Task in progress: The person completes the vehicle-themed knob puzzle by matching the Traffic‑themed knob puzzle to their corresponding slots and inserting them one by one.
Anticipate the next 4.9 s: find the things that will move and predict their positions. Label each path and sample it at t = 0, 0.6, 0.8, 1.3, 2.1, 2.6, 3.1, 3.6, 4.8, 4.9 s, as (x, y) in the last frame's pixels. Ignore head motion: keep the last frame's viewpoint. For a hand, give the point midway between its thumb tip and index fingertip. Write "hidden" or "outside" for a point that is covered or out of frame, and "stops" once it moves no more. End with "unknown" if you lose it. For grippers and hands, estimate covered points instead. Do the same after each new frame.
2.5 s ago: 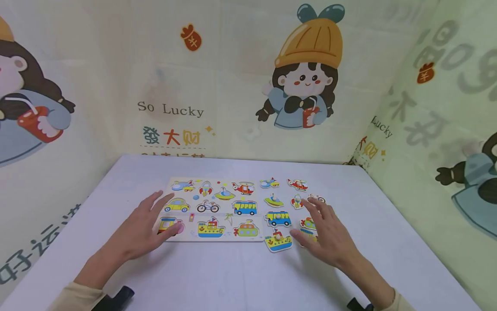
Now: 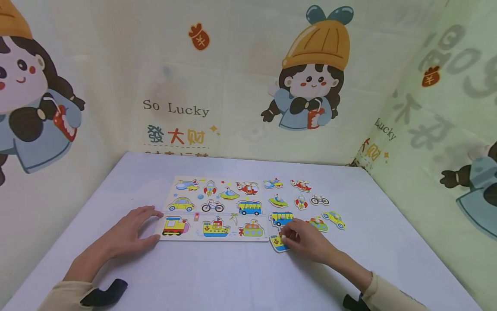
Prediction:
yellow and blue ship puzzle piece: (280, 243) (274, 230) (267, 228) (250, 225) (228, 226) (220, 226) (214, 227) stops
right hand: (282, 242) (274, 231) (267, 228) (248, 225) (227, 225) (219, 227) (213, 228) (210, 229) (248, 205) (252, 204)

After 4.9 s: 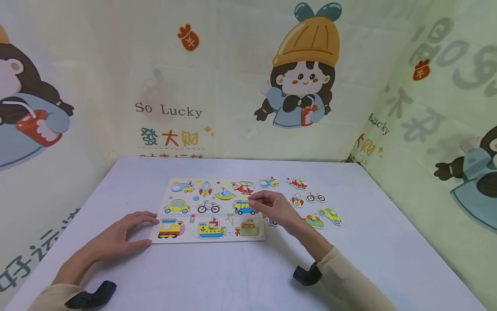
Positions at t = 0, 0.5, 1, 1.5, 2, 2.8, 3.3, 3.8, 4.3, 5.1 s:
blue bus puzzle piece: (272, 222) (272, 222) (272, 222) (272, 222) (276, 216) (269, 205) (257, 204) (246, 207) stops
right hand: (248, 204) (268, 204) (277, 207) (279, 215) (277, 218) (270, 209) (257, 206) (247, 208) (243, 208) (243, 209)

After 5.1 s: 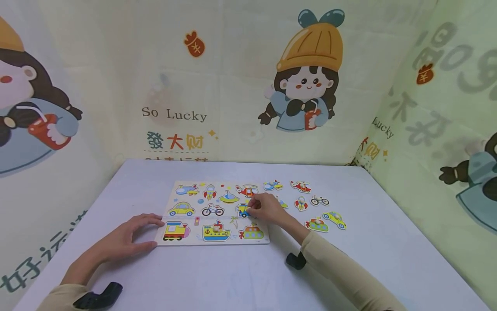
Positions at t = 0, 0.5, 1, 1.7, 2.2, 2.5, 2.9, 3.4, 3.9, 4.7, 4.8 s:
yellow flying saucer puzzle piece: (283, 205) (283, 205) (283, 205) (283, 205) (275, 203) (275, 203) (273, 202) (268, 196) (257, 194) (240, 195) (238, 195)
right hand: (247, 212) (251, 204) (268, 200) (279, 202) (277, 204) (277, 204) (277, 201) (270, 196) (259, 195) (240, 194) (239, 194)

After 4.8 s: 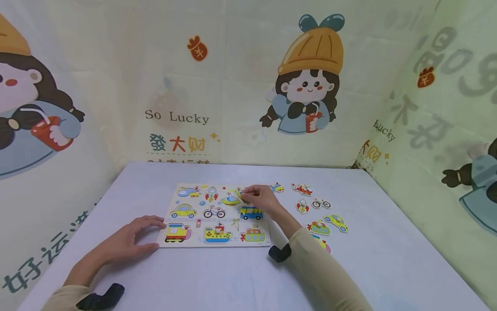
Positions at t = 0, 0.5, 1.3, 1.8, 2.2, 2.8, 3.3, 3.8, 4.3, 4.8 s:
yellow flying saucer puzzle piece: (239, 197) (231, 198) (227, 202) (227, 202) (228, 201) stops
right hand: (240, 196) (233, 198) (229, 201) (227, 200) (228, 200) (241, 190) (250, 188) (265, 187) (274, 187) (273, 188)

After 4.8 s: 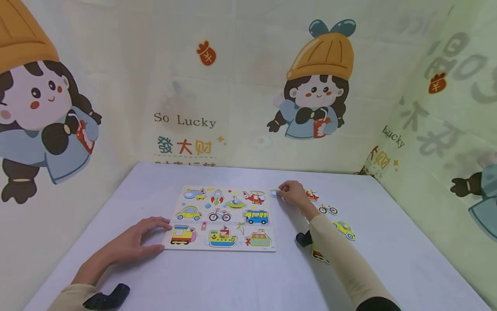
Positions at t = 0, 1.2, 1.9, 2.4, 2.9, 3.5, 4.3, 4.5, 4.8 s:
light blue airplane puzzle piece: (277, 193) (263, 189) (245, 188) (223, 187) (209, 191) (194, 196) stops
right hand: (279, 192) (264, 189) (245, 189) (223, 189) (209, 191) (197, 194) (192, 195) stops

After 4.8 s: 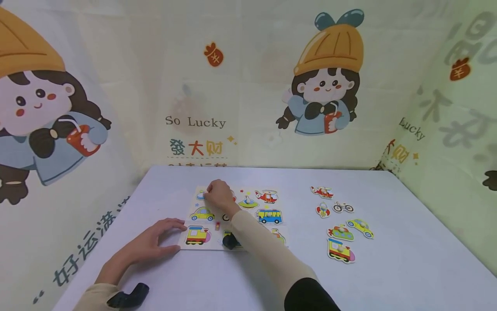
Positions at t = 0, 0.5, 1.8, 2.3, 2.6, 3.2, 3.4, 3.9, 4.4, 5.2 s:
right hand: (205, 195) (204, 194) (215, 191) (229, 192) (236, 193) (258, 196) (268, 198) (297, 198) (319, 199) (323, 211)

